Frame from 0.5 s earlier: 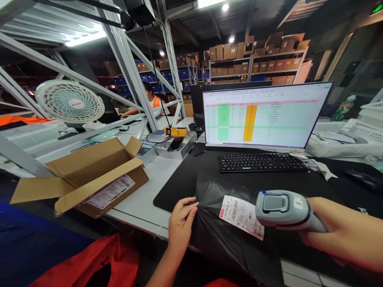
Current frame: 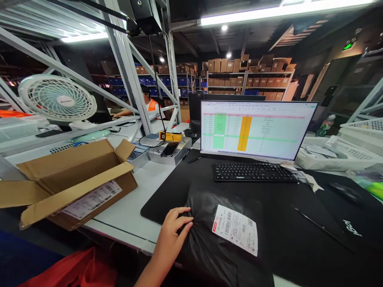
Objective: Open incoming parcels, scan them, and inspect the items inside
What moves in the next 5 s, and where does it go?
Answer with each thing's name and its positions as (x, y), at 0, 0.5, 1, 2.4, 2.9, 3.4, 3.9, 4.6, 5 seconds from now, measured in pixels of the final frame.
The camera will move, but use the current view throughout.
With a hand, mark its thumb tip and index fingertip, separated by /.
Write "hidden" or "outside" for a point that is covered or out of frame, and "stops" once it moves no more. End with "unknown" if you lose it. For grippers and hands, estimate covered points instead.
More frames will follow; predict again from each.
black plastic mailer bag with shipping label: (226, 238) (229, 237) (223, 224) (230, 238) (227, 243) (227, 222) (221, 240) (229, 235) (222, 260)
white and yellow pouch with black lettering: hidden hidden hidden hidden hidden (202, 218) (185, 223) (216, 215) (211, 227)
left hand: (189, 221)/(194, 219) (191, 216)/(192, 223) (192, 217)/(194, 216) (192, 221)/(196, 224) (194, 231)/(198, 239) (180, 265)/(170, 260) (199, 281)/(192, 246) (184, 265)/(174, 268) (178, 234)/(180, 214)

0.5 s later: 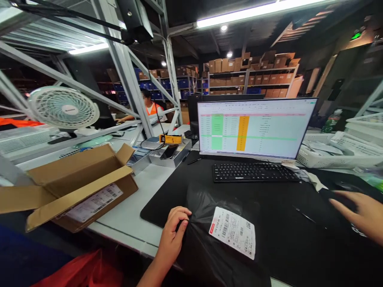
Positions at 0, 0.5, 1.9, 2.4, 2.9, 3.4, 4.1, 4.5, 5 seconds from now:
black plastic mailer bag with shipping label: (223, 239) (218, 226) (223, 241) (221, 246) (220, 224) (214, 243) (224, 238) (215, 263) (226, 256)
white and yellow pouch with black lettering: hidden hidden hidden hidden (195, 221) (178, 226) (211, 217) (204, 230) (209, 233)
left hand: (184, 219)/(186, 226) (186, 220)/(188, 219) (185, 224)/(190, 227) (187, 234)/(192, 242) (171, 268)/(163, 263) (191, 285)/(185, 249) (178, 269)/(168, 271) (173, 237)/(175, 217) (185, 212)/(189, 209)
right hand: (326, 194)/(327, 193) (281, 182)/(279, 174) (221, 215)/(209, 211) (194, 256)/(195, 243) (217, 194)/(225, 195) (195, 225)/(186, 220) (245, 193)/(254, 197) (228, 238)/(225, 239) (245, 285)/outside

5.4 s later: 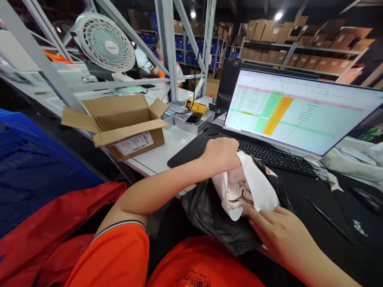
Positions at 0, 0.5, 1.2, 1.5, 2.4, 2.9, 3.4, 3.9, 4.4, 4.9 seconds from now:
black plastic mailer bag with shipping label: (230, 223) (246, 250) (246, 250) (246, 241) (224, 189) (227, 178) (208, 183) (216, 186) (207, 181) (205, 178)
white and yellow pouch with black lettering: (248, 183) (250, 190) (246, 212) (241, 201) (219, 153) (223, 145) (194, 200) (212, 179) (206, 180) (258, 128)
bundle of pink and beige garments: (238, 194) (247, 202) (231, 227) (224, 226) (255, 151) (293, 117) (295, 157) (297, 194) (290, 201) (290, 201)
left hand: (237, 156)/(233, 155) (237, 177)/(241, 169) (244, 198)/(238, 191) (224, 172)/(222, 168) (182, 137)/(184, 146) (185, 141)/(184, 148) (170, 157)/(167, 162) (170, 159)/(169, 165) (162, 162)/(165, 169) (167, 163)/(165, 169)
right hand: (259, 222)/(246, 208) (276, 203)/(280, 205) (236, 228)/(233, 215) (230, 219)/(227, 217) (275, 160)/(272, 158) (316, 123)/(321, 126) unknown

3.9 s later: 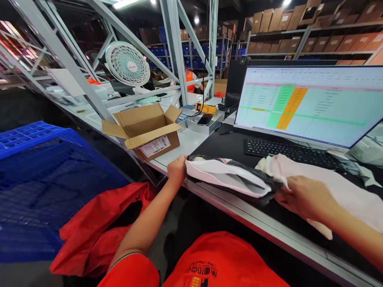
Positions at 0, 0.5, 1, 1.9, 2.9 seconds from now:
black plastic mailer bag with shipping label: (230, 182) (221, 177) (219, 175) (201, 172) (201, 172)
white and yellow pouch with black lettering: (226, 175) (220, 176) (268, 122) (234, 163) (223, 166)
bundle of pink and beige garments: (317, 187) (309, 195) stops
left hand: (186, 158)/(185, 164) (179, 161)/(182, 167) (183, 161)/(182, 168) (218, 152)/(217, 146) (212, 168)/(209, 155)
right hand: (277, 192)/(287, 197) (246, 193)/(237, 180) (301, 116)/(292, 119) (254, 157)/(248, 158) (244, 192)/(242, 192)

